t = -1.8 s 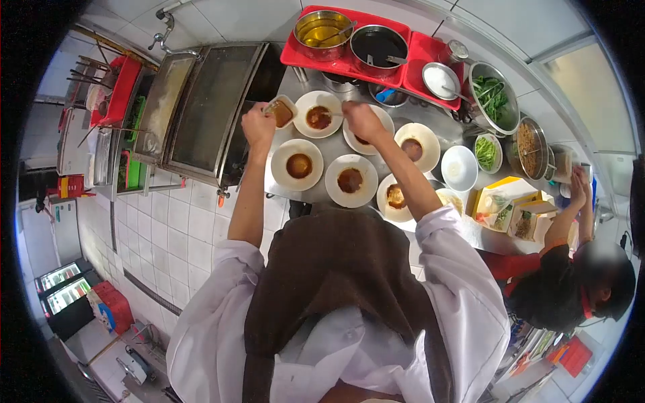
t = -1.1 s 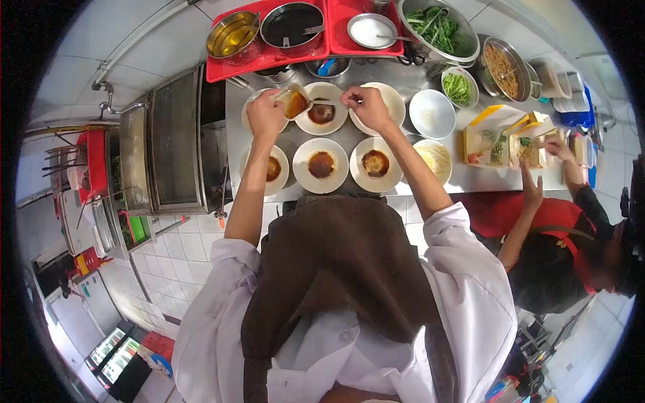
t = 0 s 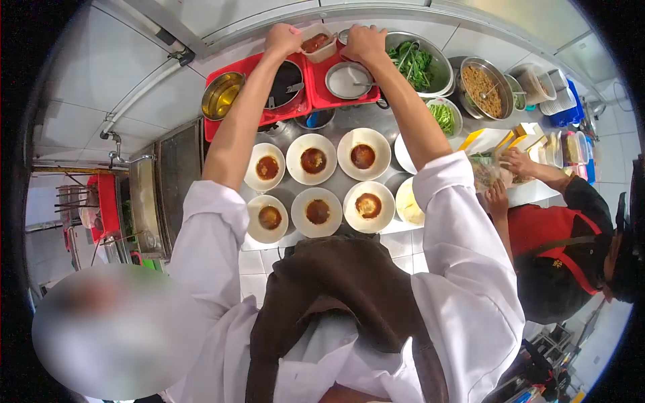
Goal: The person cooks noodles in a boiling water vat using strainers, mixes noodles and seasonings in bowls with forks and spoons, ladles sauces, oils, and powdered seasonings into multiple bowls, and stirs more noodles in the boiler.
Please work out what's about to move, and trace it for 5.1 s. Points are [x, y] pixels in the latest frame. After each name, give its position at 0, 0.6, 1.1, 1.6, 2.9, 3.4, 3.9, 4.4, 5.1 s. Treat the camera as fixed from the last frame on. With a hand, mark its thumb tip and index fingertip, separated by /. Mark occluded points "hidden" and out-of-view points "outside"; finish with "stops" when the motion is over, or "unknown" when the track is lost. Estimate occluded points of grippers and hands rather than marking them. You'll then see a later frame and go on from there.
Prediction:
metal seasoning shaker: [346, 38] [338, 18] [275, 171] [274, 167] [323, 161] [334, 86] [348, 33] [349, 37] [350, 43]
left hand: [301, 36]/[299, 37] [309, 42]/[304, 41] [275, 165]/[273, 154] [253, 160]/[272, 150] [318, 150]/[327, 150] [353, 111]/[309, 73] [271, 213]/[256, 198] [243, 224]/[248, 217] [308, 304]/[315, 283]
right hand: [349, 44]/[357, 32] [327, 21]/[352, 4] [263, 170]/[270, 142] [251, 205]/[254, 160] [313, 175]/[329, 134] [327, 103]/[328, 70] [343, 37]/[341, 18] [334, 45]/[345, 28] [325, 281]/[313, 265]

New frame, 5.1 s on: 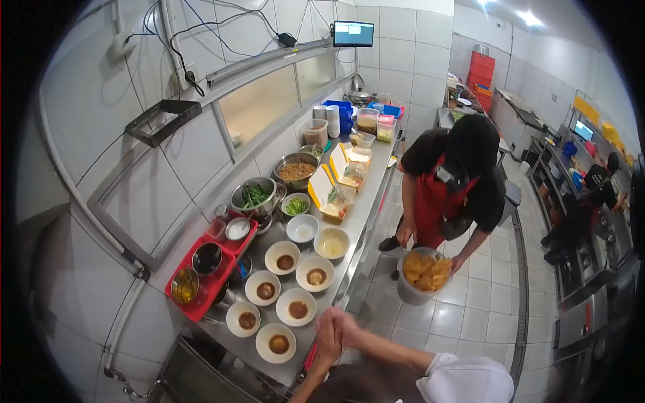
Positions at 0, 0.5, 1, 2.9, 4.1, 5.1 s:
left hand: [340, 329]/[324, 311] outside outside outside outside unknown
right hand: [333, 313]/[320, 318] [412, 396]/[406, 396] [424, 386]/[421, 387] outside/[400, 402] outside outside

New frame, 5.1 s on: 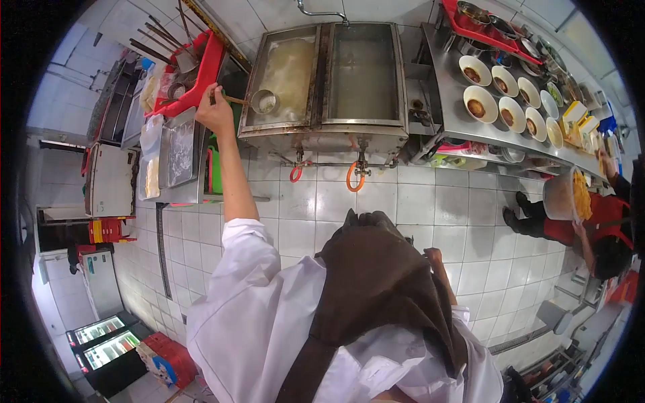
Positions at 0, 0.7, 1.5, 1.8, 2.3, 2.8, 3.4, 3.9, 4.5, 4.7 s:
long-handled noodle strainer: [264, 102] [276, 116] [276, 110] [277, 104] [278, 97] [280, 113] [287, 104] [268, 98] stops
left hand: [218, 87]/[216, 84] [237, 110]/[240, 105] [217, 124]/[232, 122] [253, 141]/[262, 137] [275, 153]/[275, 155] [288, 150]/[290, 153] [300, 150]/[302, 145] [287, 145]/[290, 141] [233, 79]/[233, 77] [227, 72]/[225, 74]

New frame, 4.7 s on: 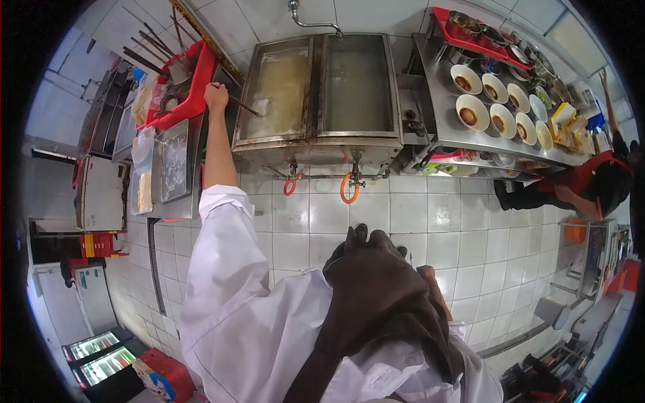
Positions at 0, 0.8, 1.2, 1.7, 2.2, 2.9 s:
left hand: [222, 84]/[219, 86] [212, 76]/[210, 70] [214, 69]/[206, 62] [384, 143]/[388, 129] [419, 245]/[427, 241] [489, 249]/[484, 244]
right hand: [416, 268]/[416, 269] [414, 265]/[413, 267] [415, 274]/[414, 268] [423, 235]/[415, 233] [468, 246]/[458, 236] [507, 259]/[500, 256]

